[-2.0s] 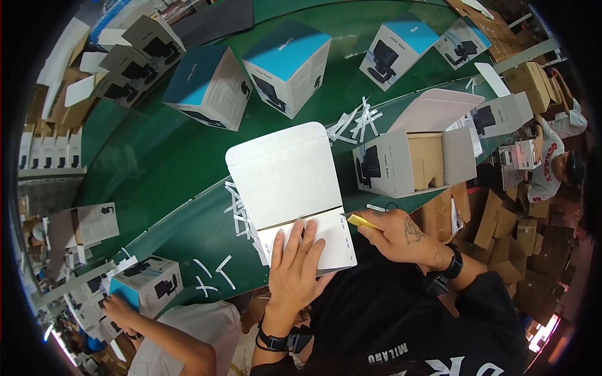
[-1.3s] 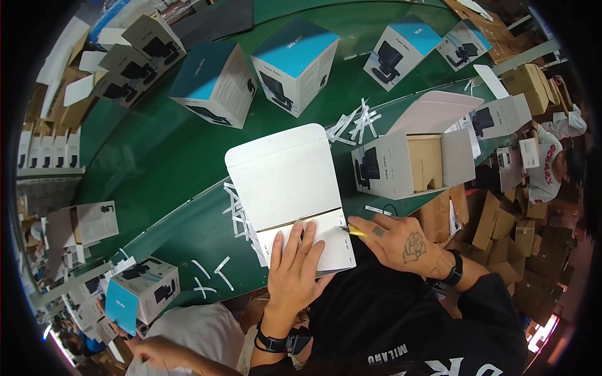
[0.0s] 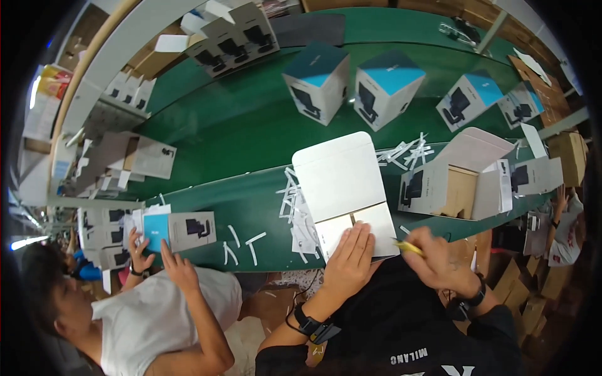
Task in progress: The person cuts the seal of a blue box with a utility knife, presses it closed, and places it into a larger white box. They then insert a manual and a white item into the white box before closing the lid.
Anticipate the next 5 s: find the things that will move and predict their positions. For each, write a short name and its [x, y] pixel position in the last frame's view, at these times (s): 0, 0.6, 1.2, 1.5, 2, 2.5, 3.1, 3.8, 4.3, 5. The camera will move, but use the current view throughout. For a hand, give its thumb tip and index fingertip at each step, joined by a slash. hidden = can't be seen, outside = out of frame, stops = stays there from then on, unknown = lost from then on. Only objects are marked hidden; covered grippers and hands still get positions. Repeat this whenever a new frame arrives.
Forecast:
white product box with blue lid: [351, 218] [350, 219] [351, 216] [346, 215] [342, 218] [348, 230] [342, 241] [343, 242] [350, 238] [354, 237]
yellow utility knife: [408, 247] [338, 225] [331, 234] [315, 232] [329, 220] [392, 152] [406, 262] [397, 259] [403, 264] [413, 267]
long white tape backing strip: hidden hidden hidden hidden hidden hidden [350, 269] [352, 270] [359, 266] [365, 261]
left hand: [379, 260]/[371, 234] [375, 259]/[367, 245] [369, 261]/[365, 250] [365, 263]/[362, 253] [369, 274]/[363, 254] [374, 267]/[364, 242] [364, 263]/[362, 246] [364, 262]/[357, 245] [371, 258]/[371, 240] [380, 252]/[379, 237]
right hand: [406, 257]/[412, 243] [339, 232]/[337, 220] [325, 243]/[320, 229] [318, 239]/[312, 226] [305, 239]/[310, 237] [372, 168]/[355, 157] [403, 270]/[405, 261] [396, 267]/[399, 263] [405, 271]/[405, 268] [403, 265]/[400, 256]

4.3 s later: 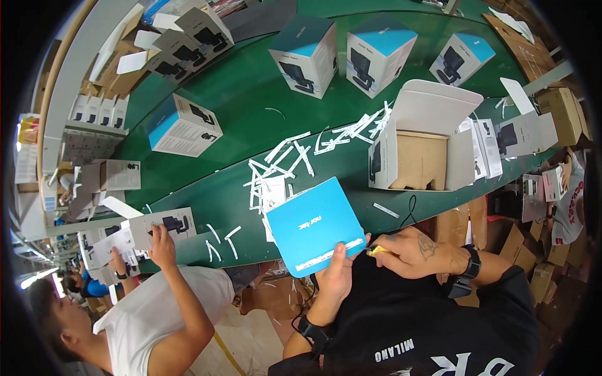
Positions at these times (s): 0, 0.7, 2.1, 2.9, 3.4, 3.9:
yellow utility knife: [376, 250] [389, 253] [415, 247] hidden hidden hidden
long white tape backing strip: [328, 255] [335, 249] [342, 270] hidden hidden hidden
left hand: [339, 246]/[340, 226] [350, 238]/[349, 222] [355, 256]/[345, 237] [317, 261]/[296, 241] [317, 255]/[300, 240] [316, 263]/[305, 246]
right hand: [378, 258]/[379, 255] [377, 251]/[371, 242] [386, 264]/[393, 251] [352, 245]/[338, 229] [354, 231]/[336, 223] [362, 230]/[343, 223]

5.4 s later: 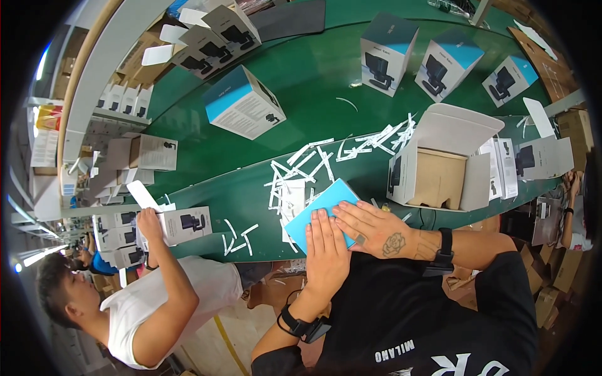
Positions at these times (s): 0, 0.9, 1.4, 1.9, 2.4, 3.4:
white product box with blue lid: [325, 219] [341, 225] [325, 92] [344, 77] stops
white product box with blue lid: [439, 172] [439, 172] [439, 172] [421, 177] [343, 213] [309, 205]
yellow utility knife: [375, 204] [375, 204] [375, 204] [375, 204] [375, 204] [372, 232]
left hand: [348, 248]/[330, 220] [329, 261]/[327, 226] [310, 124]/[294, 79] [391, 195]/[385, 156] [287, 241]/[278, 216] [346, 228]/[305, 196]
right hand: [352, 249]/[338, 221] [373, 254]/[361, 248] [484, 196]/[504, 164] [457, 203]/[462, 180] [391, 223]/[389, 186] [376, 231]/[372, 223]

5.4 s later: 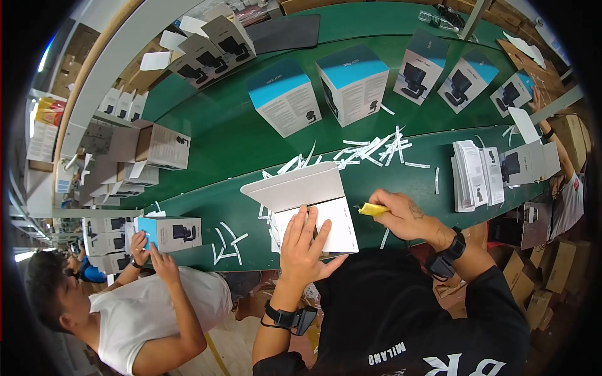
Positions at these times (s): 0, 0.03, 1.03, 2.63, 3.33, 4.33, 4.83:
white product box with blue lid: [313, 221] [313, 221] [305, 219] [282, 224] [275, 224] [264, 226] [258, 227]
yellow utility knife: [373, 210] [370, 210] [351, 204] [327, 221] [317, 210] [310, 215] [303, 213]
short white tape backing strip: [350, 228] [350, 228] [343, 229] [324, 233] [317, 233] [308, 235] [302, 236]
left hand: [342, 252]/[330, 222] [342, 252]/[330, 222] [336, 250]/[317, 230] [316, 251]/[296, 240] [309, 251]/[290, 240] [300, 252]/[281, 240] unknown
right hand: [373, 211]/[372, 208] [373, 210]/[372, 207] [349, 208]/[347, 206] [333, 229]/[333, 218] [323, 216]/[326, 209] [317, 222]/[319, 213] [309, 220]/[313, 214]

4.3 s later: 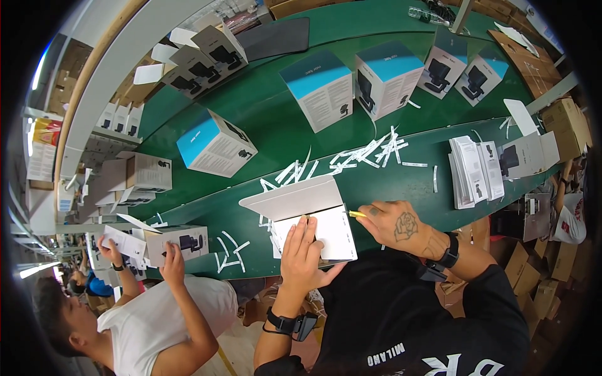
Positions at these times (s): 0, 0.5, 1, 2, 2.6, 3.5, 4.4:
white product box with blue lid: [311, 230] [306, 231] [300, 232] [289, 235] [287, 235] [280, 235] [279, 234]
yellow utility knife: [357, 214] [350, 213] [342, 226] [338, 219] [327, 224] [345, 228] [259, 232]
short white tape backing strip: [350, 238] [345, 239] [340, 240] [331, 242] [330, 241] [336, 238] [345, 214]
right hand: [361, 222]/[363, 213] [352, 221]/[356, 214] [346, 234]/[352, 226] [333, 227]/[330, 218] [328, 228]/[325, 220] [341, 232]/[341, 227] [261, 237]/[258, 225]

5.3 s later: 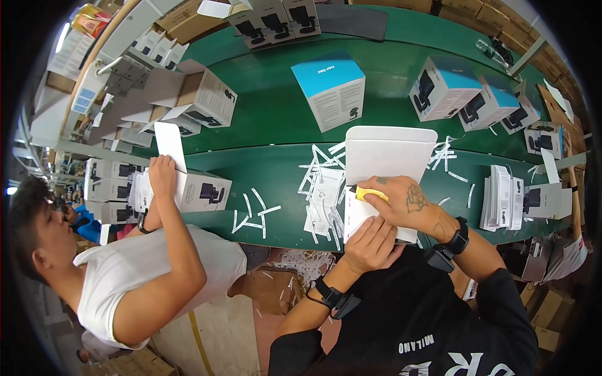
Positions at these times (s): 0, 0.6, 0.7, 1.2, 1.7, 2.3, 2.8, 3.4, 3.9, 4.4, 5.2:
white product box with blue lid: [382, 197] [378, 200] [377, 199] [371, 201] [366, 201] [359, 200] [353, 199] [324, 198] [306, 213] [312, 213] [315, 214]
yellow utility knife: [369, 194] [368, 195] [365, 194] [359, 194] [350, 197] [336, 200] [322, 218] [429, 165] [358, 242] [368, 254] [354, 252]
left hand: [399, 242]/[392, 225] [395, 239]/[388, 225] [394, 240]/[388, 225] [388, 239]/[381, 225] [382, 239]/[376, 225] [375, 240]/[369, 227] [368, 246]/[362, 232] [341, 243]/[337, 225] [317, 247]/[321, 234] [329, 249]/[338, 238] [329, 250]/[336, 237]
right hand: [370, 197]/[363, 187] [367, 197]/[361, 189] [364, 197]/[358, 188] [359, 198]/[353, 187] [348, 205]/[343, 191] [337, 212]/[336, 195] [323, 218]/[317, 205] [409, 165]/[408, 155] [336, 249]/[345, 238] [359, 259]/[361, 256] [353, 251]/[357, 250]

